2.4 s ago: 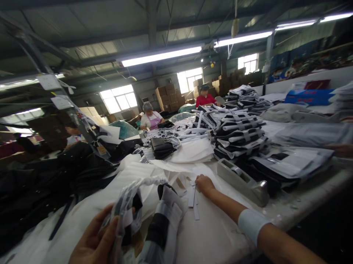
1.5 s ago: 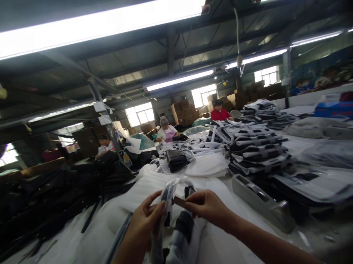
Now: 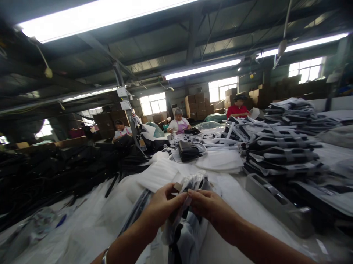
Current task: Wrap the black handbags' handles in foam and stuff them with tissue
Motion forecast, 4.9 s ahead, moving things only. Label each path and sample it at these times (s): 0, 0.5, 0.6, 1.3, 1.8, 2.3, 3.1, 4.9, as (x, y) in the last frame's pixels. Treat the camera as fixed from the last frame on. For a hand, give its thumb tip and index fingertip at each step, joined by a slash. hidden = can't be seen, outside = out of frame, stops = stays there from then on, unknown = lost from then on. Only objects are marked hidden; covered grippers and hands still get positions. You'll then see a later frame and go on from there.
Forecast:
black handbag with wrapped, bundled strap: (186, 227) (188, 226) (187, 225) (200, 204) (199, 201) (200, 201) (200, 200) hidden
white paper strip: (182, 202) (192, 203) (190, 203) (192, 201) (188, 198) (187, 201) (188, 199) hidden
left hand: (189, 193)/(185, 188) (188, 198)/(187, 195) (189, 199)/(188, 195) (191, 202)/(190, 194) (190, 200)/(187, 196) (191, 201)/(187, 199) (188, 209)/(194, 198) unknown

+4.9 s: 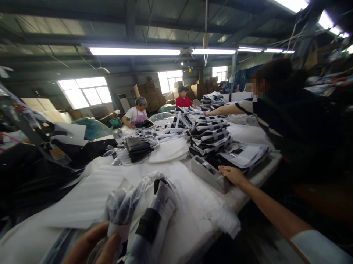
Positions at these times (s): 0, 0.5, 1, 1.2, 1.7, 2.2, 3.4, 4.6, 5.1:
black handbag with wrapped, bundled strap: hidden hidden hidden (138, 233) (134, 223) (138, 230) (140, 242) (161, 216) (159, 217)
white paper strip: hidden hidden hidden (131, 226) (132, 227) (136, 229) (136, 221) (149, 206) (149, 206)
piece of clear tape: hidden (225, 175) (217, 190) (165, 230) (128, 233) (134, 237) hidden hidden hidden
brown hang tag with string: hidden hidden hidden hidden hidden hidden hidden outside (103, 257)
right hand: (217, 166)/(219, 172) (227, 171)/(226, 174) (217, 193)/(217, 192) (169, 226)/(170, 228) (125, 238)/(141, 245) (130, 240)/(136, 240) (144, 218)/(138, 196) unknown

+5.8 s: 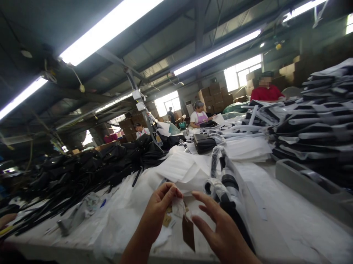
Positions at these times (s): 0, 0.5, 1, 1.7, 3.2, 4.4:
black handbag with wrapped, bundled strap: (227, 191) (227, 191) (227, 191) (227, 191) (227, 191) (227, 199)
brown hang tag with string: (188, 229) (198, 233) (215, 245) outside (231, 236) hidden
left hand: (176, 186)/(178, 193) (190, 199)/(191, 203) (181, 210)/(185, 204) (175, 229)/(181, 240) (222, 222)/(229, 242) (211, 187)/(210, 185)
right hand: (195, 218)/(192, 195) (202, 231)/(197, 230) (218, 223)/(208, 215) (220, 230)/(215, 212) (264, 226)/(261, 250) (226, 188)/(224, 192)

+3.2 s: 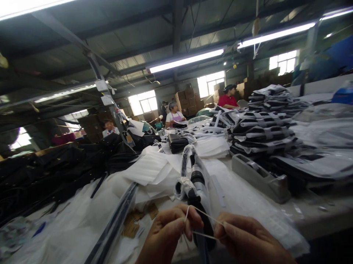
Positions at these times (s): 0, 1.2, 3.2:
left hand: (186, 220)/(192, 239) (180, 185)/(180, 183) (186, 187)/(181, 169)
right hand: (222, 215)/(219, 237) (193, 183)/(192, 188) (182, 178)/(178, 166)

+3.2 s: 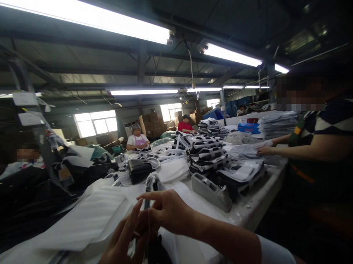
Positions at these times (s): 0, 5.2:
right hand: (140, 218)/(136, 203) (144, 161)/(145, 162)

